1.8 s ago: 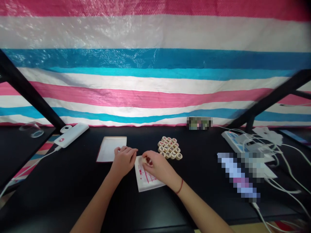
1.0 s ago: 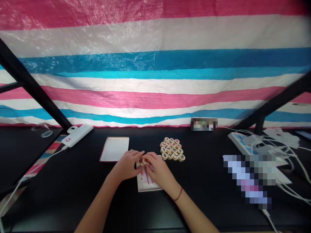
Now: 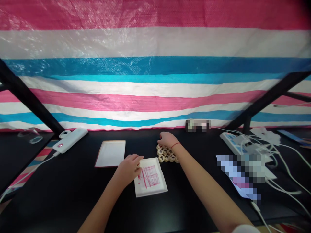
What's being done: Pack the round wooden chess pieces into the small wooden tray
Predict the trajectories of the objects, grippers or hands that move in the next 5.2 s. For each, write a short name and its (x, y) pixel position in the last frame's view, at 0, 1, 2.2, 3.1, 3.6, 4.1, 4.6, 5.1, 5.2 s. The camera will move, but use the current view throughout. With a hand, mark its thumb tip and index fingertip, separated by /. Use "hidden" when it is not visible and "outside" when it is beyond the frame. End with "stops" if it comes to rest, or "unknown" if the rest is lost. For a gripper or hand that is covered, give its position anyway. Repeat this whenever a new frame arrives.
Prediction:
round wooden chess piece: hidden hidden hidden hidden hidden hidden (164, 139) (153, 153) (151, 155)
left hand: (137, 167)/(144, 158) (138, 166)/(141, 165) (144, 167)/(147, 160) (143, 167)/(149, 164) (143, 166)/(148, 165) (143, 166)/(148, 164) (143, 168)/(150, 158) (153, 156)/(157, 149) (151, 158)/(155, 153)
right hand: (159, 142)/(160, 140) (146, 167)/(141, 166) (152, 178)/(146, 176) (161, 152)/(158, 151) (165, 142)/(166, 141) (166, 144)/(165, 141) (162, 137)/(161, 133) (152, 153)/(151, 146) (154, 153)/(153, 147)

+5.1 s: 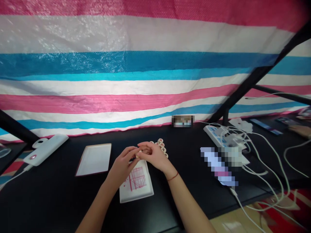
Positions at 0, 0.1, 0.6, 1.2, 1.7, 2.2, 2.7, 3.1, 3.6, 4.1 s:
round wooden chess piece: (138, 155) (136, 157) (132, 160) (137, 169) (135, 169) (136, 165) (134, 165) (134, 165) hidden hidden
round wooden chess piece: hidden hidden (151, 153) (151, 153) (145, 157) (142, 162) (140, 163) (138, 164) (137, 166) (136, 167)
left hand: (138, 157)/(141, 150) (136, 159)/(140, 153) (132, 162)/(133, 161) (137, 169)/(140, 169) (134, 168)/(137, 168) (134, 168)/(137, 157) (133, 168)/(137, 160) (135, 168)/(138, 159) (138, 167)/(140, 161) (137, 170)/(140, 163)
right hand: (136, 155)/(136, 146) (138, 154)/(139, 148) (145, 155)/(145, 149) (145, 155)/(145, 151) (142, 161)/(142, 156) (142, 165)/(139, 160) (140, 169)/(137, 168) (141, 166)/(139, 168) (172, 139)/(170, 138) (159, 141)/(158, 139)

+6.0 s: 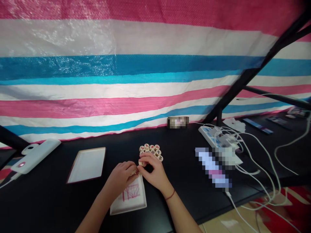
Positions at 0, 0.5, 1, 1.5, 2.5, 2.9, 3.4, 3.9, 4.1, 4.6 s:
round wooden chess piece: (142, 164) (136, 173) (136, 172) (136, 172) (136, 169) stops
left hand: (137, 173)/(137, 171) (133, 176)/(135, 169) (133, 175)/(135, 170) (132, 174)/(134, 169) (126, 176)/(129, 161) (122, 177)/(127, 164) (121, 176)/(127, 168) (122, 179)/(128, 169) stops
right hand: (140, 165)/(138, 162) (137, 174)/(134, 174) (139, 177)/(135, 176) (139, 176)/(136, 176) (143, 178)/(142, 178) (144, 176)/(144, 176) (144, 175)/(145, 175) (144, 151)/(142, 151) (137, 146)/(138, 144) (138, 150)/(136, 146)

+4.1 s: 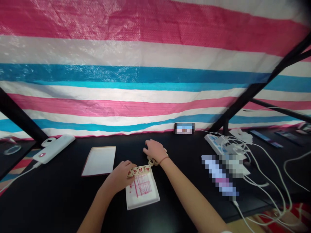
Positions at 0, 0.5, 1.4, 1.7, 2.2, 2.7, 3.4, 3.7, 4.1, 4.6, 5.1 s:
round wooden chess piece: hidden hidden (139, 162) (140, 168) (132, 167) (132, 170) (132, 179) (131, 177) stops
round wooden chess piece: hidden hidden hidden hidden hidden (150, 155) (146, 157) (139, 174) hidden hidden hidden
left hand: (131, 176)/(137, 168) (129, 178)/(137, 168) (131, 169)/(136, 165) (132, 174)/(135, 158) (132, 169)/(133, 164) (131, 171)/(131, 169) (131, 181)/(133, 178) (130, 182)/(137, 166) (125, 183)/(134, 163) (130, 182)/(137, 165) (132, 180)/(137, 166)
right hand: (145, 148)/(147, 146) (147, 152)/(144, 148) (140, 164)/(137, 162) (140, 171)/(138, 169) (132, 166)/(134, 163) (145, 153)/(145, 152) (145, 158)/(145, 154) (141, 180)/(135, 175) (138, 183)/(129, 178) (145, 167)/(141, 166) (151, 150)/(152, 149)

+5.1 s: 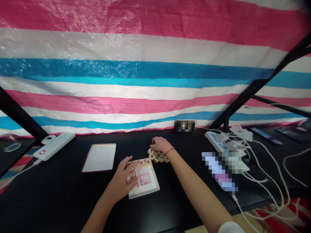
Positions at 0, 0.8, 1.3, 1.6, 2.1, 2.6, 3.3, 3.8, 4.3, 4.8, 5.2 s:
round wooden chess piece: hidden (139, 158) (134, 160) (130, 158) (139, 174) (137, 172) (135, 171) hidden hidden hidden (133, 172)
round wooden chess piece: hidden hidden (146, 155) (155, 152) (151, 155) (148, 158) (144, 169) (139, 173) (138, 172) (138, 173) hidden
left hand: (133, 176)/(138, 162) (137, 162)/(137, 150) (134, 162)/(137, 156) (131, 160)/(130, 159) (141, 176)/(141, 175) (139, 174)/(142, 163) (136, 175)/(141, 160) (131, 167)/(136, 153) (135, 164)/(138, 155) (136, 164)/(139, 156) (140, 171)/(141, 158)
right hand: (152, 147)/(152, 146) (138, 157)/(138, 154) (141, 156)/(141, 153) (156, 150)/(153, 148) (150, 154)/(148, 150) (143, 162)/(143, 156) (144, 174)/(142, 168) (139, 177)/(136, 177) (141, 175)/(140, 175) (141, 176)/(140, 175) (155, 142)/(156, 141)

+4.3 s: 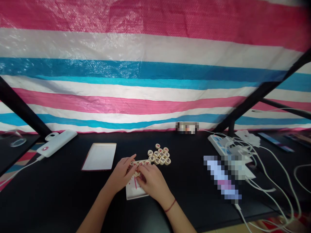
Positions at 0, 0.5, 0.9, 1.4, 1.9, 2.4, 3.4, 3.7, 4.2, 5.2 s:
round wooden chess piece: (157, 146) (157, 146) (158, 146) (159, 146) (153, 150) (144, 157) (142, 176) (141, 172) (138, 173) (142, 174)
round wooden chess piece: hidden hidden hidden hidden hidden hidden (151, 159) (150, 170) (144, 171) (147, 172)
round wooden chess piece: hidden hidden hidden hidden hidden hidden (167, 151) (167, 151) (167, 151) (161, 147)
left hand: (134, 165)/(137, 156) (135, 165)/(138, 157) (139, 172)/(141, 160) (139, 171)/(140, 159) (138, 170)/(140, 159) (138, 166)/(141, 153) (143, 178)/(144, 168) (143, 176)/(144, 163) (139, 178)/(144, 163) (143, 176)/(148, 163)
right hand: (139, 176)/(139, 176) (140, 177)/(139, 177) (155, 143)/(157, 142) (160, 151)/(160, 148) (156, 147)/(156, 144) (142, 158)/(142, 155) (150, 163)/(149, 157) (150, 171)/(147, 167) (147, 175)/(145, 175) (159, 148)/(159, 146)

